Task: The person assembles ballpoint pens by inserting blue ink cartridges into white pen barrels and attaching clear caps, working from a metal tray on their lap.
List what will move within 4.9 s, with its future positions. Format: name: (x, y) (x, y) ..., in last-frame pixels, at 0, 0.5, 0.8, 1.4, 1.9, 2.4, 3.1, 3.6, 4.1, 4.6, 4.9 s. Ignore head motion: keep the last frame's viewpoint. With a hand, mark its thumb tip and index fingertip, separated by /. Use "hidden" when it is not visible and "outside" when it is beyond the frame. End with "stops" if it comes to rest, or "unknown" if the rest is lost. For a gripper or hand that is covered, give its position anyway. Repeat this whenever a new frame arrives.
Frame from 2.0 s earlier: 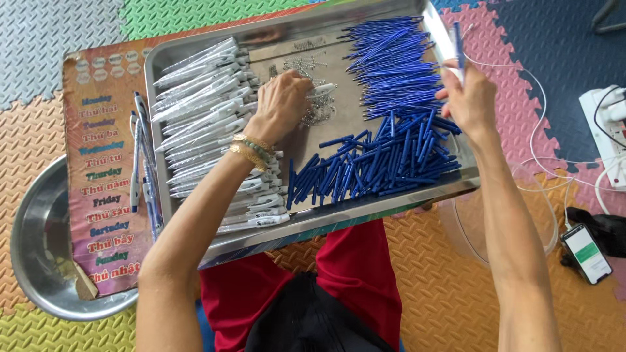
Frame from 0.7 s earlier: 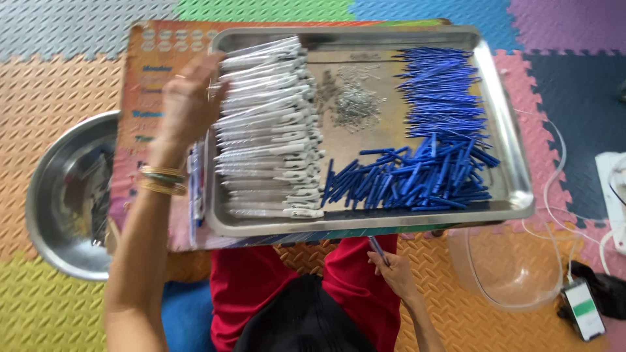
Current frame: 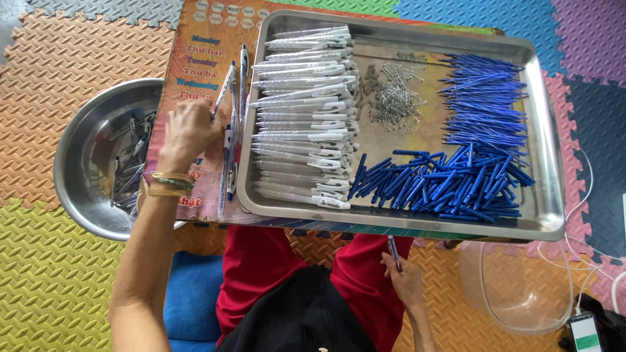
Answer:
clear ballpoint pen with blue cap: (394, 254) (384, 251) (417, 208) (460, 209) (445, 229) (433, 227) (446, 255) (431, 160) (494, 134) (436, 159) (418, 157)
white retractable pen: (222, 95) (275, 166) (327, 205) (354, 217) (354, 207) (353, 210) (351, 208) (355, 213) (349, 215) (357, 193) (387, 173)
blue plastic plunger tube: hidden hidden hidden hidden hidden hidden hidden (387, 182) (426, 168) (397, 186) (399, 179)
left hand: (223, 112)/(212, 125) (294, 176)/(289, 167) (351, 218)/(348, 204) (354, 214)/(369, 203) (352, 207)/(366, 194) (355, 211)/(367, 192) (356, 206)/(366, 187) (354, 204)/(372, 191) (353, 204)/(373, 192) (363, 196)/(376, 179) (363, 168)/(361, 175)
right hand: (384, 257)/(385, 276) (359, 255)/(356, 259) (378, 215)/(373, 206) (443, 201)/(403, 199) (389, 211)/(401, 211) (374, 206)/(385, 208) (406, 215)/(390, 224) (391, 168)/(377, 179) (448, 143)/(436, 153) (410, 166)/(389, 166) (397, 161)/(376, 164)

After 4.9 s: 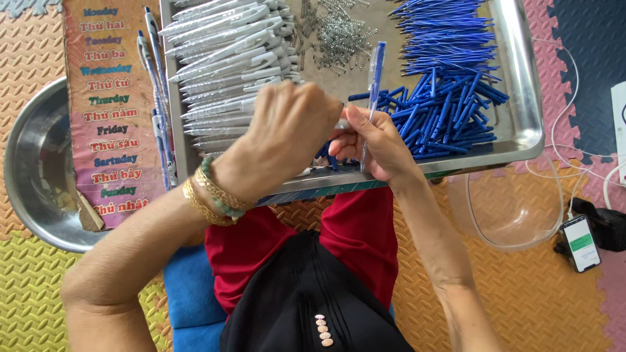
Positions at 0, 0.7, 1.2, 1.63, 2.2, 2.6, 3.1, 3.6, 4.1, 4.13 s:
clear ballpoint pen with blue cap: (373, 98) (398, 95) (456, 51) (468, 43) (527, 17) (508, 138) (373, 207) (377, 205) stops
white retractable pen: (337, 125) (307, 98) (275, 61) (327, 58) (318, 27) outside hidden hidden hidden hidden
blue plastic plunger tube: (355, 128) (358, 108) hidden hidden hidden hidden hidden hidden hidden hidden
thin blue ink cartridge: hidden (346, 106) (380, 69) (382, 68) hidden hidden hidden hidden hidden hidden
left hand: (313, 125)/(312, 133) (313, 90)/(302, 101) (287, 65)/(293, 53) (340, 63)/(333, 63) (317, 22)/(323, 31) outside outside outside outside outside
right hand: (351, 108)/(330, 116) (365, 105)/(355, 105) (414, 65)/(406, 71) (425, 62)/(417, 67) (501, 29)/(497, 22) (472, 152)/(455, 164) (365, 210)/(362, 217) stops

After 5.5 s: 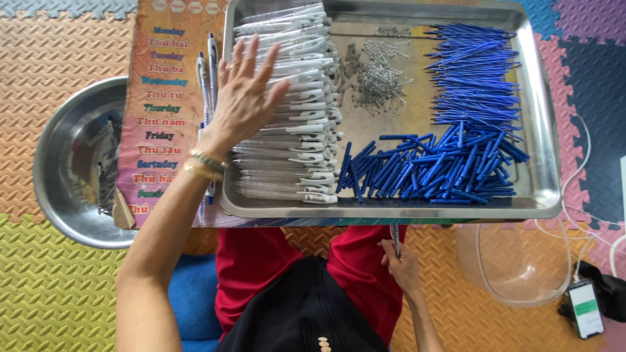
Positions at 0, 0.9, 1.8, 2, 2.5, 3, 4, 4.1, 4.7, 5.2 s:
clear ballpoint pen with blue cap: (396, 241) (399, 240) (424, 275) (463, 262) (437, 224) (439, 235) (435, 145) (429, 140) (469, 119) (477, 119)
white retractable pen: (204, 90) (204, 90) (217, 90) (314, 174) (347, 205) (350, 206) (357, 216) (358, 215) (341, 228) (341, 239)
blue plastic plunger tube: hidden hidden hidden hidden hidden hidden (396, 184) (396, 182) (414, 165) (422, 173)
thin blue ink cartridge: hidden hidden hidden hidden hidden hidden hidden hidden (386, 188) (391, 202)
left hand: (286, 83)/(275, 43) (201, 74)/(191, 61) (225, 89)/(234, 79) (312, 163)/(332, 146) (350, 186)/(372, 183) (352, 190)/(369, 180) (367, 200)/(388, 189) (367, 199)/(387, 188) (354, 208)/(374, 194) (361, 221)/(381, 203)
right hand: (385, 244)/(378, 247) (386, 242)/(379, 246) (412, 275)/(388, 268) (450, 254)/(413, 248) (377, 202)/(388, 203) (377, 202)/(388, 207) (401, 170)/(390, 179) (403, 166)/(393, 181) (450, 138)/(438, 147) (451, 142)/(438, 149)

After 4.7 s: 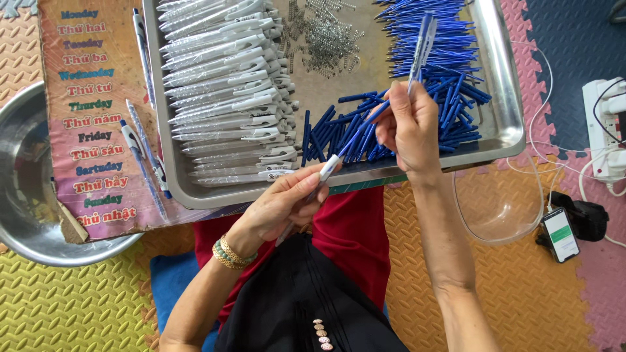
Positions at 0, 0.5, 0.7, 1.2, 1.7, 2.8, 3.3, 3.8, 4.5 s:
clear ballpoint pen with blue cap: (418, 61) (424, 59) (414, 63) (369, 91) (440, 46) (514, 27) (521, 23) (519, 23) (506, 39)
white retractable pen: (308, 198) (311, 210) (311, 211) (291, 206) (315, 175) outside (271, 47) (228, 158) (214, 182)
blue plastic plunger tube: (370, 120) (378, 127) (374, 132) (350, 125) hidden hidden hidden hidden hidden
thin blue ink cartridge: (345, 150) (352, 163) (350, 165) (330, 154) (374, 111) hidden hidden hidden hidden
left hand: (315, 175)/(336, 158) (324, 188)/(344, 166) (328, 187)/(348, 166) (308, 175)/(326, 151) (330, 147)/(348, 123) (315, 21)/(304, 25) unknown
right hand: (401, 84)/(391, 97) (402, 88)/(390, 98) (395, 93)/(384, 104) (363, 108)/(360, 113) (414, 74)/(405, 83) (489, 29)/(482, 34) (497, 29)/(495, 28) (490, 36)/(488, 32) (487, 40)/(486, 39)

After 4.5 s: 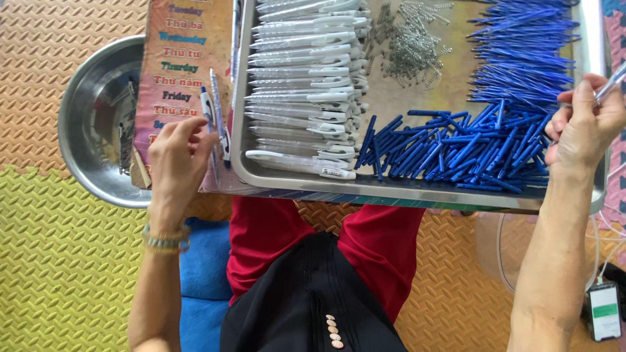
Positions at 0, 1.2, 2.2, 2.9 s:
clear ballpoint pen with blue cap: (608, 85) (510, 162) (469, 188) (455, 213)
white retractable pen: (209, 132) (344, 157) (370, 175) (369, 182)
left hand: (216, 136)/(207, 121) (345, 160)/(357, 146) (373, 179)/(389, 156) (373, 182)/(386, 154)
right hand: (585, 82)/(584, 81) (448, 156)/(459, 152) (400, 167)/(408, 169) (390, 177)/(399, 177)

